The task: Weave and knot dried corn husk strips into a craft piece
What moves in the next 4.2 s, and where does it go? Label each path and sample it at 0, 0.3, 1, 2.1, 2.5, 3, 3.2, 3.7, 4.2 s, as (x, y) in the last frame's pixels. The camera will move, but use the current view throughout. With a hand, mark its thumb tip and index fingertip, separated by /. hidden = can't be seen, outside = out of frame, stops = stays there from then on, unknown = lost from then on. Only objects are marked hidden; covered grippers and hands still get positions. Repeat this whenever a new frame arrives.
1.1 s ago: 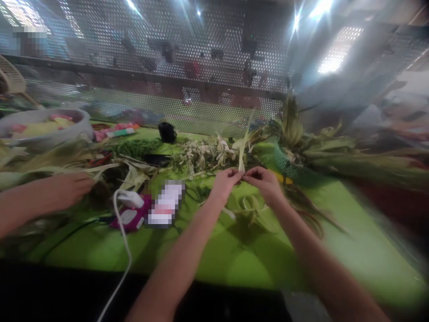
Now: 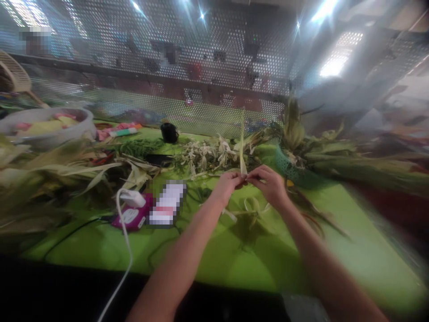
pale corn husk strip piece: (243, 166) (249, 164) (244, 165) (247, 165) (256, 167) (246, 163) (243, 164) (251, 165) (244, 164)

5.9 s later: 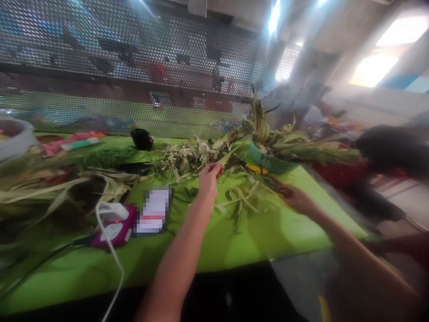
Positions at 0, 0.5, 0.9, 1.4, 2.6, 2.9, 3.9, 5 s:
pale corn husk strip piece: (225, 160) (227, 161) (233, 163) (226, 166) (217, 178) (219, 193) (220, 165) (212, 168)
yellow-handled scissors: (268, 193) (260, 188) (253, 186) (252, 187) (259, 194) stops
left hand: (223, 162)/(220, 165) (225, 163)/(223, 165) (231, 164)/(227, 168) (228, 163)/(225, 167) (215, 185)/(216, 181) (209, 206)/(212, 203) (222, 168)/(221, 167) (215, 170)/(216, 170)

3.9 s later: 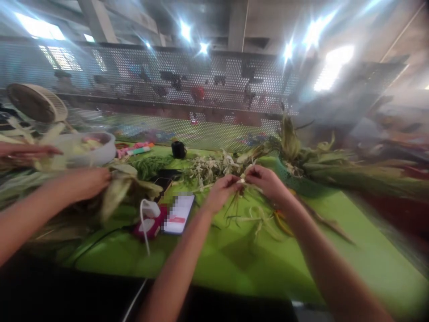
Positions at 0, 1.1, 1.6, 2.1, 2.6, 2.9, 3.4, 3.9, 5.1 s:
pale corn husk strip piece: (242, 181) (234, 182) stops
left hand: (243, 184)/(243, 183) (236, 185)/(237, 184) (234, 183)/(235, 184) (234, 184)/(235, 185) (235, 184)/(235, 185) (234, 184)/(235, 185) (231, 183)/(232, 186) (228, 179)/(231, 182) (234, 183)/(233, 183)
right hand: (245, 178)/(247, 179) (240, 181)/(239, 182) (237, 181)/(237, 182) (237, 181)/(236, 183) (237, 182)/(237, 184) (236, 182)/(236, 184) (232, 182)/(235, 180) (234, 179)/(237, 181) (231, 180)/(237, 183)

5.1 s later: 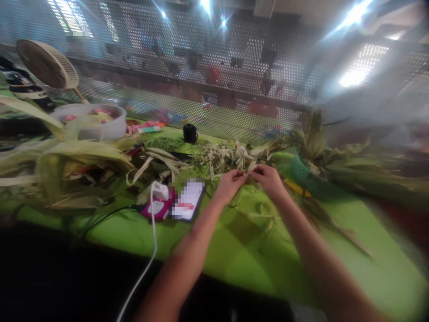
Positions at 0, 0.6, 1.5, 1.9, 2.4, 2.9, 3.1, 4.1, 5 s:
pale corn husk strip piece: (247, 174) (231, 171) (231, 174) (251, 176) (237, 175) (249, 181) (249, 181) (248, 179) (254, 181)
left hand: (250, 177)/(248, 177) (231, 165)/(228, 166) (231, 168)/(230, 168) (250, 179)/(248, 178) (238, 170)/(235, 169) (250, 179)/(245, 179) (251, 179)/(245, 178) (248, 179)/(244, 178) (256, 188)/(252, 186)
right hand: (247, 173)/(252, 177) (272, 208)/(267, 203) (255, 174)/(258, 174) (260, 176)/(257, 176) (266, 175)/(266, 175) (260, 173)/(258, 173) (261, 173)/(260, 173) (254, 186)/(250, 188) (255, 177)/(255, 178)

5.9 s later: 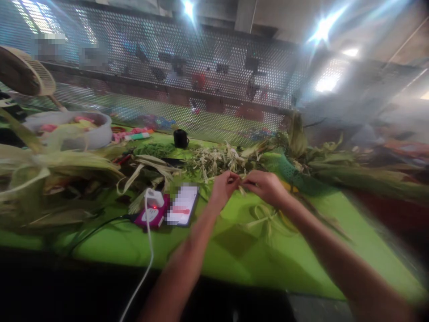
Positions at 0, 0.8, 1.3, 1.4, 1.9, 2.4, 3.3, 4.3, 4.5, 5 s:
pale corn husk strip piece: (241, 182) (243, 178) (245, 182) (244, 180) (244, 174) (245, 178) (243, 190) stops
left hand: (243, 182)/(239, 180) (242, 176)/(239, 174) (246, 179)/(244, 178) (246, 178)/(243, 178) (245, 179)/(242, 177) (243, 181)/(243, 179) (246, 188)/(246, 189) stops
right hand: (245, 184)/(243, 185) (248, 183)/(246, 184) (249, 186)/(248, 191) (249, 186)/(249, 191) (249, 186)/(244, 177) (246, 178)/(247, 183) (253, 184)/(253, 187) (249, 187)/(250, 189) (249, 185)/(247, 187) (251, 183)/(244, 179)

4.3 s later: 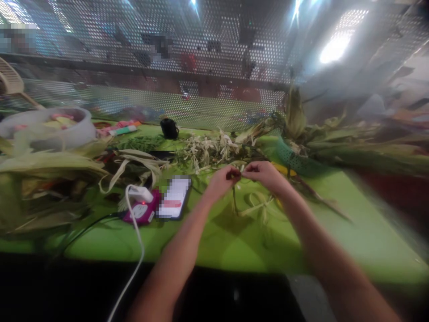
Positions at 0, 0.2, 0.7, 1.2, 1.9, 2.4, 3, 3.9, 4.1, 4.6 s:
left hand: (240, 177)/(240, 175) (238, 176)/(238, 175) (238, 177)/(240, 178) (238, 177)/(239, 177) (236, 172)/(234, 172) (235, 175)/(232, 173) (230, 171)/(236, 168) (232, 172)/(235, 170) (234, 171)/(236, 170) (236, 171)/(238, 171)
right hand: (240, 175)/(242, 176) (239, 173)/(238, 175) (242, 170)/(235, 167) (245, 168)/(241, 169) (243, 169)/(242, 170) (240, 174)/(236, 170) (237, 174)/(236, 169) (243, 174)/(235, 165) (242, 174)/(234, 168) (240, 173)/(237, 170)

